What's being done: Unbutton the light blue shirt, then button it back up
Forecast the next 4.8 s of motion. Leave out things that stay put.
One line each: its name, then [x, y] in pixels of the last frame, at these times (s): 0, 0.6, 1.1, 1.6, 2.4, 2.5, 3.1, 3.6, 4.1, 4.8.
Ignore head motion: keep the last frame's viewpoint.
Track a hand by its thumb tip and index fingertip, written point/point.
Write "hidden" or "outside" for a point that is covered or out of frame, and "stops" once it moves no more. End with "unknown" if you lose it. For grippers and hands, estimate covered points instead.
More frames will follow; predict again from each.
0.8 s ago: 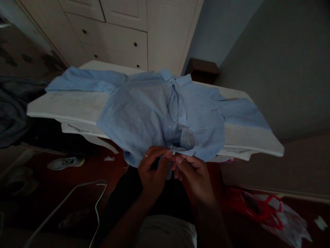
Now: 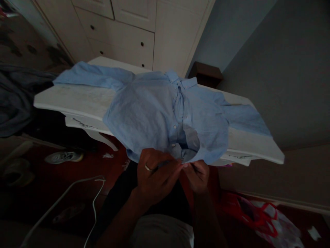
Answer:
left hand: [179, 165]/[180, 164] [172, 156]/[172, 161] [166, 164]/[166, 167] [163, 153]/[162, 152] [174, 146]/[166, 145] [173, 145]/[165, 145] [170, 152]/[171, 145] [168, 151]/[172, 148] [169, 149]/[171, 146] [172, 151]/[177, 148]
right hand: [182, 163]/[178, 169] [182, 162]/[177, 169] [178, 163]/[176, 168] [193, 158]/[189, 157] [190, 153]/[188, 154] [188, 153]/[188, 153] [177, 148]/[176, 151] [182, 160]/[184, 145] [180, 152]/[174, 151] [180, 155]/[175, 157]

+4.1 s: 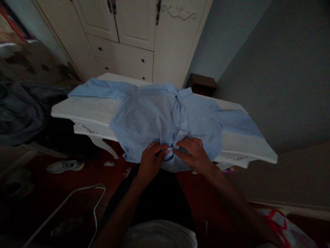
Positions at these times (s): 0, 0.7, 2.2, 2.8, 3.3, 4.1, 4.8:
right hand: [178, 153]/[173, 152] [178, 155]/[174, 157] [174, 152]/[172, 151] [175, 150]/[174, 152] [175, 148]/[174, 145] [176, 150]/[174, 140] [177, 150]/[174, 141]

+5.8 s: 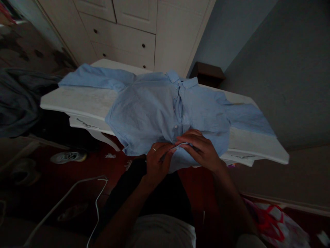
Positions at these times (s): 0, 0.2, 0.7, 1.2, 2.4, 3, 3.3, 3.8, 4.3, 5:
left hand: [173, 150]/[176, 147] [173, 149]/[175, 146] [174, 148]/[176, 147] [175, 148]/[176, 147] [172, 149]/[174, 147] [174, 148]/[175, 148] [174, 150]/[176, 149] [174, 155]/[178, 150] [177, 156]/[175, 152] [174, 150]/[173, 152]
right hand: [182, 147]/[174, 140] [179, 150]/[173, 139] [181, 147]/[176, 135] [180, 145]/[175, 137] [180, 144]/[180, 134] [184, 149]/[179, 146] [186, 156]/[181, 151] [178, 153]/[178, 162] stops

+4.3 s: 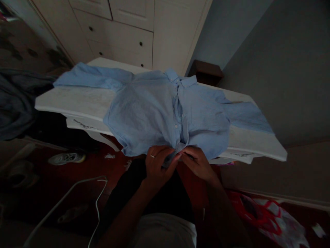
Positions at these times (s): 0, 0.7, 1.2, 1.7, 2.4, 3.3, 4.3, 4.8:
left hand: [177, 156]/[175, 152] [174, 150]/[173, 152] [170, 150]/[169, 154] [147, 138]/[128, 133] [107, 131]/[100, 127] [171, 132]/[175, 127] [170, 130]/[173, 133] [169, 126]/[174, 130]
right hand: [178, 153]/[177, 160] [177, 154]/[178, 162] [181, 151]/[179, 157] [212, 150]/[225, 149] [224, 153]/[222, 158] [184, 133]/[171, 129] [181, 132]/[174, 129] [176, 127]/[177, 129]

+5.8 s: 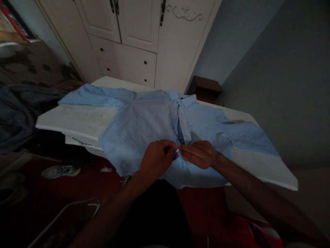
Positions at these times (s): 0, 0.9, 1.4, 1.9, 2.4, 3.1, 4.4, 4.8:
left hand: [176, 147]/[179, 150] [176, 152]/[179, 150] [178, 152]/[181, 153] [173, 150]/[182, 150] [175, 150]/[178, 151] [176, 156]/[180, 151] [176, 153]/[180, 151] [176, 156]/[182, 152]

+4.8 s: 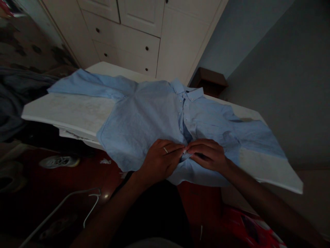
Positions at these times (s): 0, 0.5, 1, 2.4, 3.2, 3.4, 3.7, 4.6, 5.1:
left hand: [181, 157]/[188, 152] [184, 157]/[187, 151] [181, 155]/[185, 150] [180, 153]/[184, 150] [181, 151]/[182, 151] [181, 152]/[182, 151] [178, 157]/[178, 146] [154, 159]/[153, 136] [173, 141]/[178, 133]
right hand: [189, 156]/[187, 154] [188, 155]/[186, 153] [191, 152]/[185, 152] [184, 153]/[181, 154] [186, 155]/[186, 159] [186, 155]/[184, 157] [194, 149]/[191, 150] [219, 161]/[224, 141] [194, 160]/[188, 155]

